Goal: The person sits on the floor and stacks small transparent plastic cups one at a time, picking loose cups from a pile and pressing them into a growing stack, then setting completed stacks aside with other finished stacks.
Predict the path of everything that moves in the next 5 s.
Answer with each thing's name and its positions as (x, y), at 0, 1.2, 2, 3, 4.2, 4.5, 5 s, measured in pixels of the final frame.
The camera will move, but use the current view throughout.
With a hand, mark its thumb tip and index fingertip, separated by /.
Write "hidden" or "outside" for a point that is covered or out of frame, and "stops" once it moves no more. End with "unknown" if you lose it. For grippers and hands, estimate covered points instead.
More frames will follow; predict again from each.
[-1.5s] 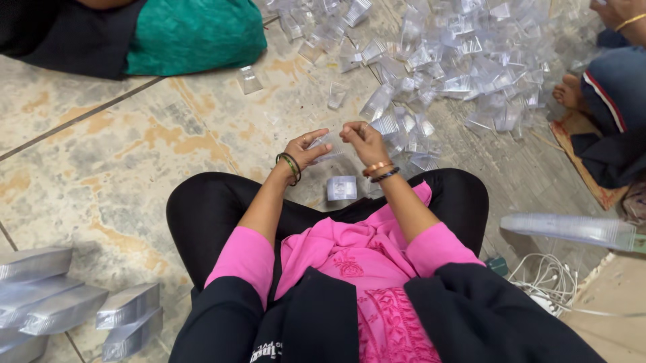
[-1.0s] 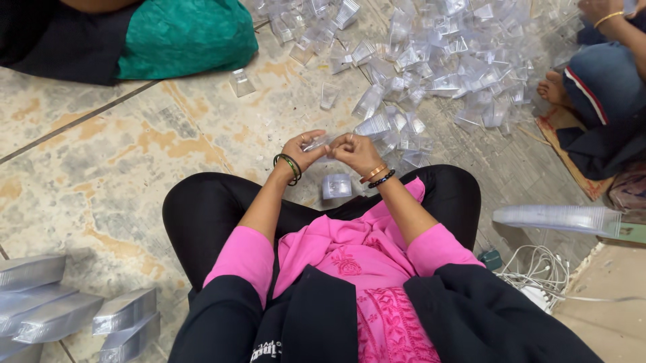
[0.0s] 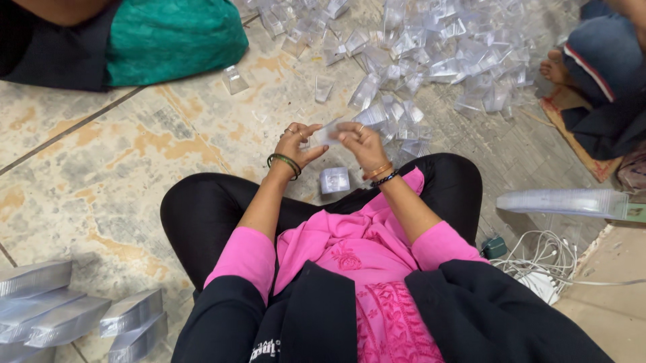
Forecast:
stack of clear plastic cups: (334, 179) (382, 181) (396, 227) (392, 231) (155, 303) hidden hidden
clear plastic cup: (235, 80) (235, 80) (235, 80) (235, 80) (235, 80) (235, 80) (232, 67)
left hand: (324, 148)/(318, 126) (335, 164)/(354, 176) (355, 239)/(347, 208) (353, 233)/(346, 206) (157, 286)/(154, 290) (168, 204)/(149, 204) (254, 72)/(248, 45)
right hand: (342, 136)/(339, 125) (405, 176)/(396, 167) (404, 226)/(402, 196) (381, 213)/(375, 191) (383, 149)/(401, 138) (377, 147)/(384, 135) (344, 160)/(343, 155)

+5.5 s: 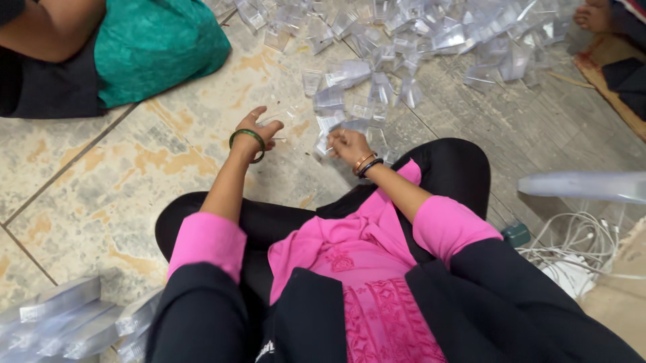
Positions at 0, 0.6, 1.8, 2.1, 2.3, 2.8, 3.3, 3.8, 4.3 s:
short stack of clear plastic cups: hidden (354, 135) (354, 135) (354, 135) (354, 135) (354, 135) (351, 132) (315, 156) (327, 146)
left hand: (284, 127)/(269, 113) (296, 157)/(311, 157) (304, 155)/(330, 168) (306, 157)/(324, 162) (304, 156)/(325, 163) (292, 152)/(296, 155) (309, 158)/(304, 151) (317, 163)/(308, 146) (307, 157)/(312, 154)
right hand: (326, 135)/(324, 135) (392, 138)/(380, 129) (325, 186)/(322, 166) (329, 186)/(322, 163) (327, 191)/(319, 165) (321, 171)/(323, 162) (344, 137)/(347, 130) (333, 161)/(331, 156) (335, 164)/(332, 154)

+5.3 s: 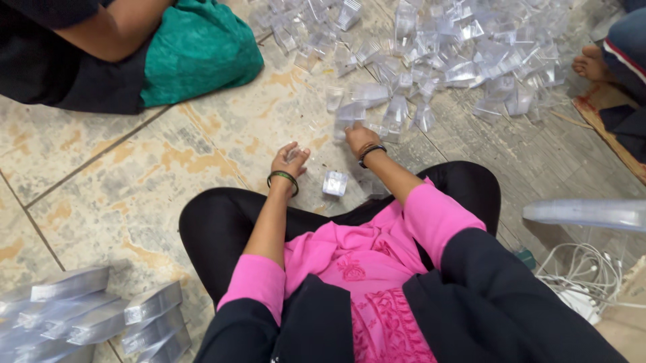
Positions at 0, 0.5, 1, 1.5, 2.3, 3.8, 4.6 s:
short stack of clear plastic cups: (294, 155) (313, 158) (322, 165) hidden hidden hidden hidden
short stack of clear plastic cups: hidden hidden hidden hidden (313, 158) (301, 152) (302, 162)
left hand: (310, 147)/(297, 139) (322, 156)/(320, 142) (320, 165)/(325, 145) (323, 161)/(317, 149) (312, 143)/(308, 132) (308, 142)/(304, 136) (308, 150)/(305, 142)
right hand: (338, 132)/(339, 129) (328, 162)/(332, 149) (328, 179)/(328, 162) (345, 199)/(332, 188) (319, 145)/(314, 146) (336, 117)/(344, 106) (340, 150)/(342, 128)

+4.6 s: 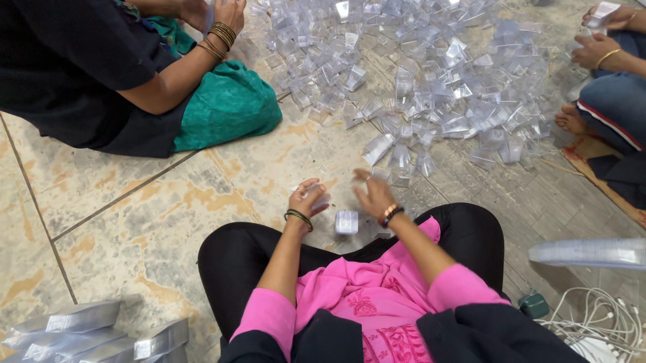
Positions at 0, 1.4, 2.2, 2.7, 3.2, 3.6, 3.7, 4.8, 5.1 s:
short stack of clear plastic cups: (317, 200) (334, 205) (354, 194) (347, 198) (304, 200) (313, 193) (320, 195) (340, 195) (338, 196)
left hand: (323, 188)/(320, 181) (347, 211)/(338, 196) (340, 203)/(342, 199) (342, 212)/(337, 193) (287, 178)/(303, 176) (312, 185)/(309, 175) (319, 189)/(316, 178) (330, 198)/(331, 195) (333, 201)/(326, 191)
right hand: (353, 188)/(355, 169) (353, 208)/(353, 201) (362, 206)/(364, 196) (360, 208)/(358, 193) (358, 227)/(348, 219) (350, 230)/(345, 220) (356, 211)/(355, 200) (352, 208)/(348, 199) (348, 213)/(343, 196)

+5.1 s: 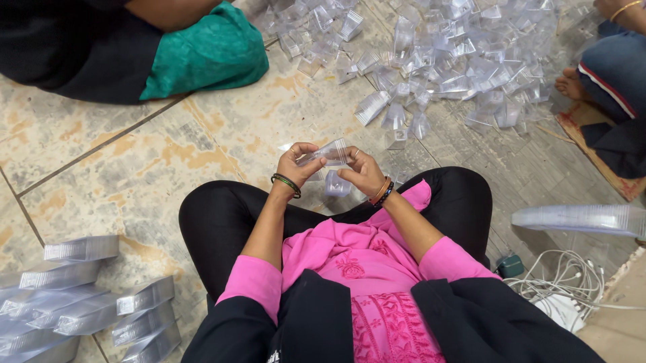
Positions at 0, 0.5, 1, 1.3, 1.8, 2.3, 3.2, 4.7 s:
stack of clear plastic cups: (338, 184) (338, 184) (338, 184) (341, 179) (357, 178) (342, 185) (342, 218) (137, 265)
short stack of clear plastic cups: (328, 155) (337, 149) (364, 157) hidden hidden hidden hidden hidden
left hand: (323, 160)/(316, 150) (312, 145)/(309, 143) (325, 187)/(311, 158) (347, 201)/(342, 170) (336, 166)/(351, 174) (336, 199)/(327, 170) (339, 195)/(328, 173) (321, 146)/(302, 129)
right hand: (338, 173)/(334, 155) (341, 158)/(337, 145) (367, 169)/(365, 159) (345, 190)/(336, 182) (380, 152)/(371, 149) (371, 188)/(362, 165) (350, 190)/(345, 185) (372, 170)/(368, 155)

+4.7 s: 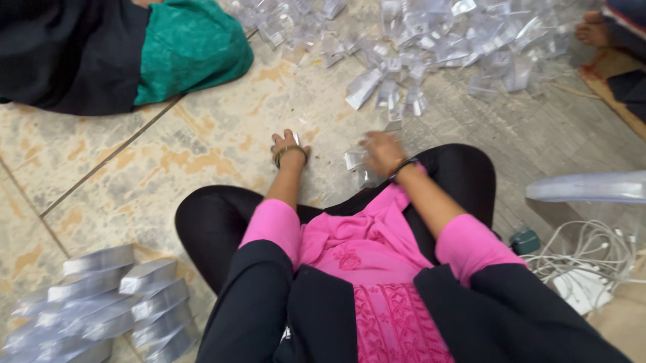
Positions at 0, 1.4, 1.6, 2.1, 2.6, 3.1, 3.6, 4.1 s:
stack of clear plastic cups: (294, 141) (321, 158) (325, 161) (318, 161) (318, 163) (325, 160) (329, 163) (331, 162)
left hand: (310, 139)/(289, 123) (336, 165)/(319, 140) (336, 171)/(325, 142) (322, 151)/(322, 144) (331, 162)/(320, 145) (340, 173)/(323, 136) (321, 165)/(300, 141) (315, 149)/(309, 139)
right hand: (364, 158)/(358, 142) (348, 147)/(344, 139) (341, 154)/(336, 147) (338, 157)/(338, 149) (353, 141)/(352, 139) (342, 152)/(333, 150) (324, 162)/(322, 151) (365, 123)/(366, 102)

